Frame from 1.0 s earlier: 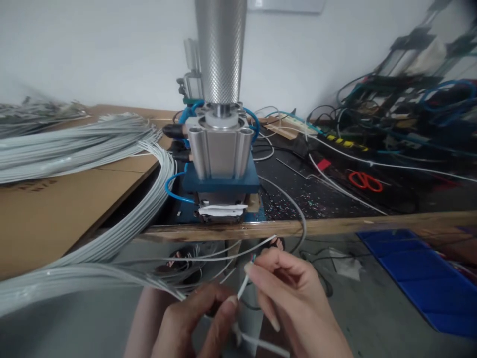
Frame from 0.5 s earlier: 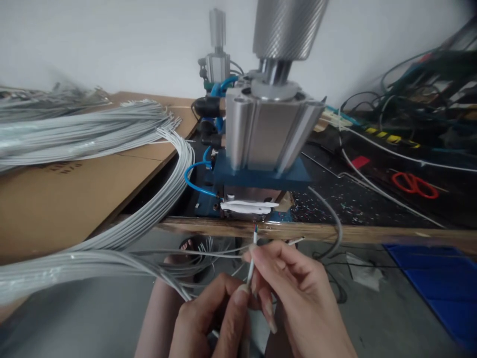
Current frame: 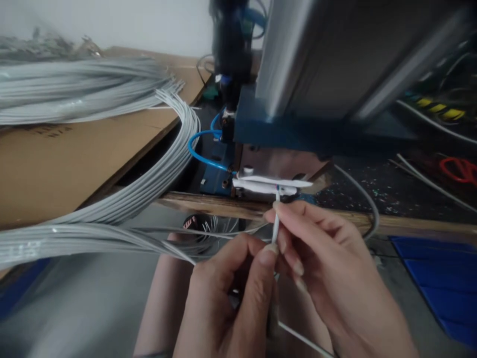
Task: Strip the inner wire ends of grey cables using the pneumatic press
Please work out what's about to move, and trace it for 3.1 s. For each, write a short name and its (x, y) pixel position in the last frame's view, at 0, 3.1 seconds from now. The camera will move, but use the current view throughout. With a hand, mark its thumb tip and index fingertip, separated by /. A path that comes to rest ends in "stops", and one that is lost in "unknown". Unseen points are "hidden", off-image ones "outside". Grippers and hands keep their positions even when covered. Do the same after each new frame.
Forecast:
grey cable: (276, 227) (278, 263)
left hand: (284, 245)/(283, 298) (219, 252)/(225, 242)
right hand: (269, 204)/(271, 232) (277, 248)/(275, 288)

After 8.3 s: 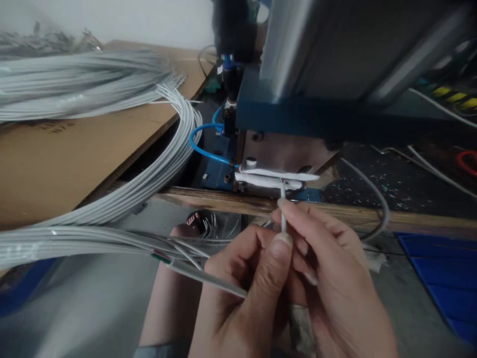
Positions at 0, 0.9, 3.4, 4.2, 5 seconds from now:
grey cable: (195, 274) (188, 252) hidden hidden hidden
grey cable: (283, 217) (283, 209) (239, 291) hidden hidden
grey cable: hidden hidden (261, 279) (280, 299) (279, 277)
left hand: (305, 233)/(300, 274) (289, 219)/(299, 260) (295, 301)/(280, 310) (292, 310)/(274, 341) unknown
right hand: (270, 207)/(277, 227) (279, 185)/(282, 227) unknown

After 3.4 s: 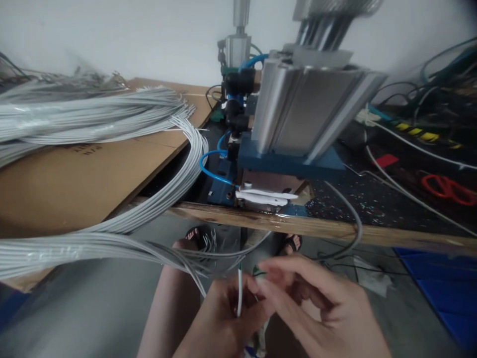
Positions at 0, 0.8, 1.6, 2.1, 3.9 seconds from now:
grey cable: (259, 283) (273, 294) (271, 274) (271, 235) (274, 222)
left hand: (286, 300)/(275, 312) (281, 298)/(269, 333) unknown

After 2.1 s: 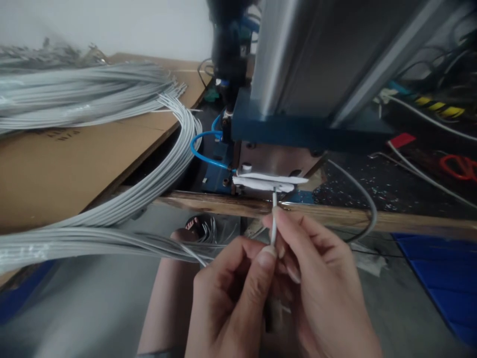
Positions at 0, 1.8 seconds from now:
grey cable: (274, 227) (277, 212)
left hand: (287, 252)/(284, 286) (281, 223)/(294, 251)
right hand: (268, 215)/(268, 228) (272, 196)/(266, 217)

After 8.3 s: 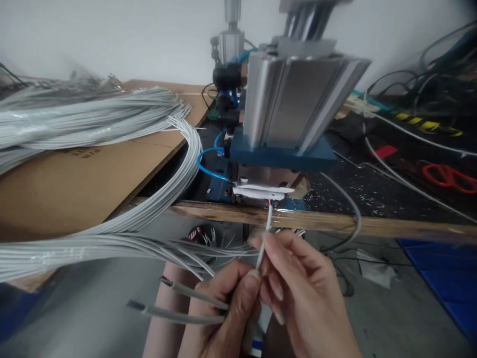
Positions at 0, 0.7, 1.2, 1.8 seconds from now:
grey cable: (262, 249) (266, 227) stops
left hand: (264, 269)/(268, 314) (266, 247)/(270, 277) (263, 242)/(272, 273) (264, 241)/(275, 272)
right hand: (261, 232)/(253, 248) (255, 209)/(257, 227) (254, 214)/(260, 228) (254, 218)/(264, 239)

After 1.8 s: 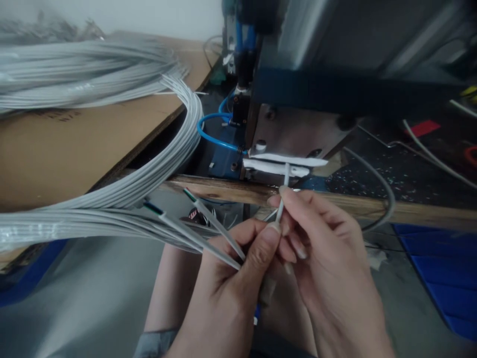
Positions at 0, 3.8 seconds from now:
grey cable: (281, 207) (298, 234)
left hand: (281, 224)/(298, 262) (312, 254)/(305, 315)
right hand: (271, 195)/(283, 221) (295, 202)/(288, 233)

